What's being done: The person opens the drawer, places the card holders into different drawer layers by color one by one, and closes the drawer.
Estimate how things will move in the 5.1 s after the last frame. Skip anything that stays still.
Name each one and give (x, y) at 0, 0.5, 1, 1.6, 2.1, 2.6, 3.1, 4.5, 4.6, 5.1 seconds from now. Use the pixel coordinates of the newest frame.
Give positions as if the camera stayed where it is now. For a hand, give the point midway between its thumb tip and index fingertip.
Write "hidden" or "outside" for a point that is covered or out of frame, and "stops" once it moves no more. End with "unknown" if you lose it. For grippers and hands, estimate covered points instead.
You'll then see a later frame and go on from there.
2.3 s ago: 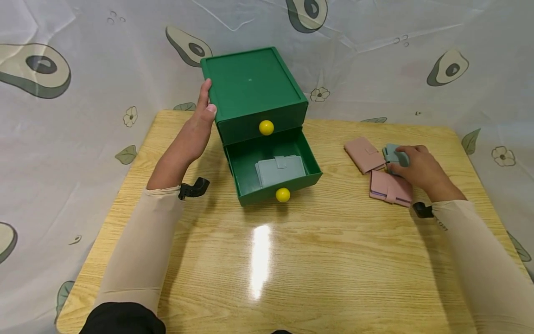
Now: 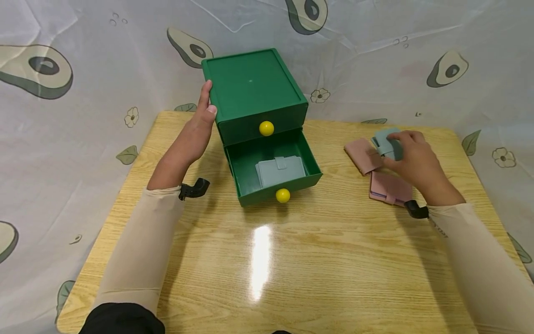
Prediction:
light blue card holder: (386, 144) (369, 143) (351, 145) (332, 145) (311, 149) (296, 153) (287, 155) (277, 163) (283, 165) (283, 165)
right hand: (380, 149) (362, 151) (345, 154) (327, 153) (308, 158) (296, 163) (289, 166) (276, 165) (278, 163) (282, 164)

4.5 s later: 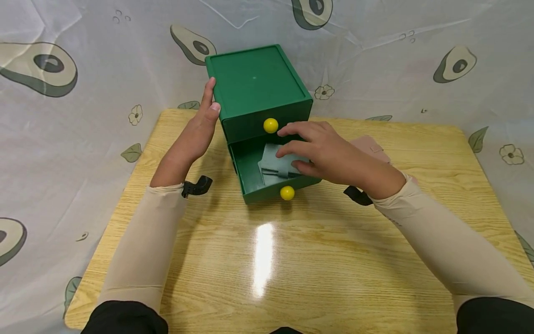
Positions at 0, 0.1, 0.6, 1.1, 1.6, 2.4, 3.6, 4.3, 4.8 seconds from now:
green drawer with yellow knob: (277, 169) (277, 169) (277, 169) (277, 169) (277, 169) (278, 168) (274, 155) (269, 149) (269, 146)
right hand: (280, 162) (282, 160) (286, 161) (287, 180) (286, 216) (278, 205) (269, 178) (262, 161) (261, 158)

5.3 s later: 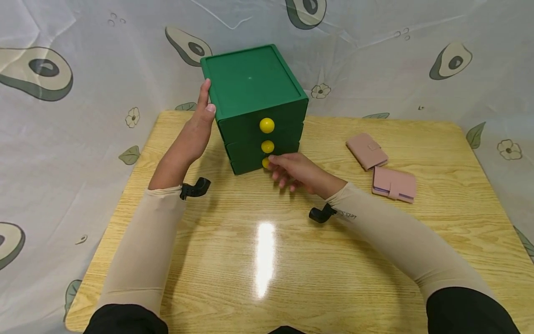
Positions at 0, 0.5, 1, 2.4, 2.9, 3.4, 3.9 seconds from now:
green drawer with yellow knob: (264, 161) (265, 161) (264, 161) (274, 183) stops
right hand: (263, 164) (263, 169) (261, 166) (277, 210) (284, 215) (317, 205) (358, 186)

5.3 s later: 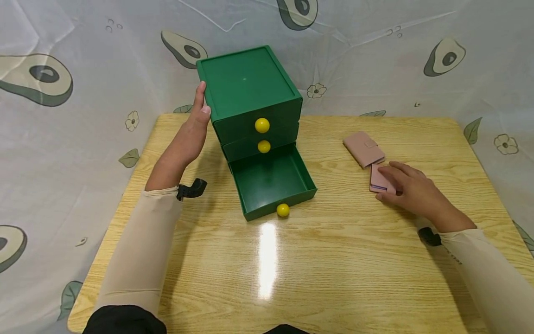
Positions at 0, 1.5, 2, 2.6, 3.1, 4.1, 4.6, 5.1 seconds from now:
pink card holder: (389, 180) (387, 181) (387, 180) (385, 179) (382, 179) (377, 178) (374, 177) (371, 175)
right hand: (372, 182) (372, 180) (372, 180) (371, 179) (368, 180) (364, 178) (362, 178) (359, 178)

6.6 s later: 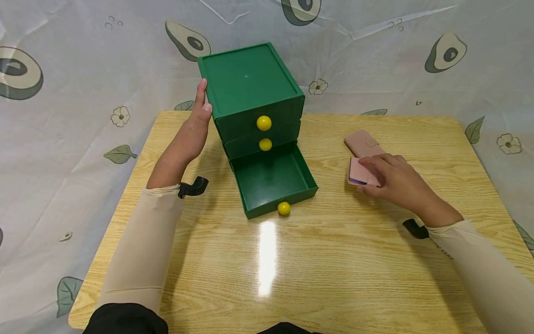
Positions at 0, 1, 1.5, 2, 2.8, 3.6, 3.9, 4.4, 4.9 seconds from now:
pink card holder: (367, 173) (363, 171) (357, 169) (352, 166) (345, 167) (340, 167) (337, 167) (333, 167) (329, 168)
right hand: (353, 175) (348, 173) (344, 171) (339, 170) (333, 170) (328, 171) (326, 171) (320, 172) (314, 172)

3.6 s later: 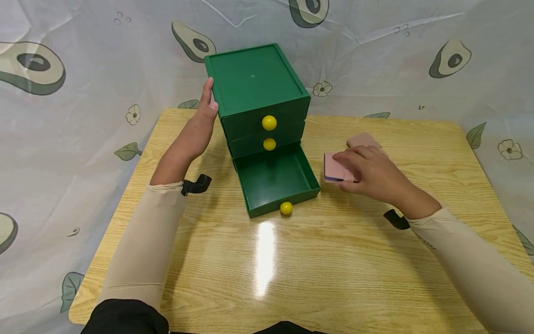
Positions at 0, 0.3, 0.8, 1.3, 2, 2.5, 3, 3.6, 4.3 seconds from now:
pink card holder: (343, 168) (340, 168) (336, 168) (332, 169) (323, 171) (314, 170) (306, 170) (296, 172) (285, 173)
right hand: (331, 172) (329, 172) (323, 173) (318, 173) (310, 174) (302, 174) (293, 175) (284, 176) (274, 177)

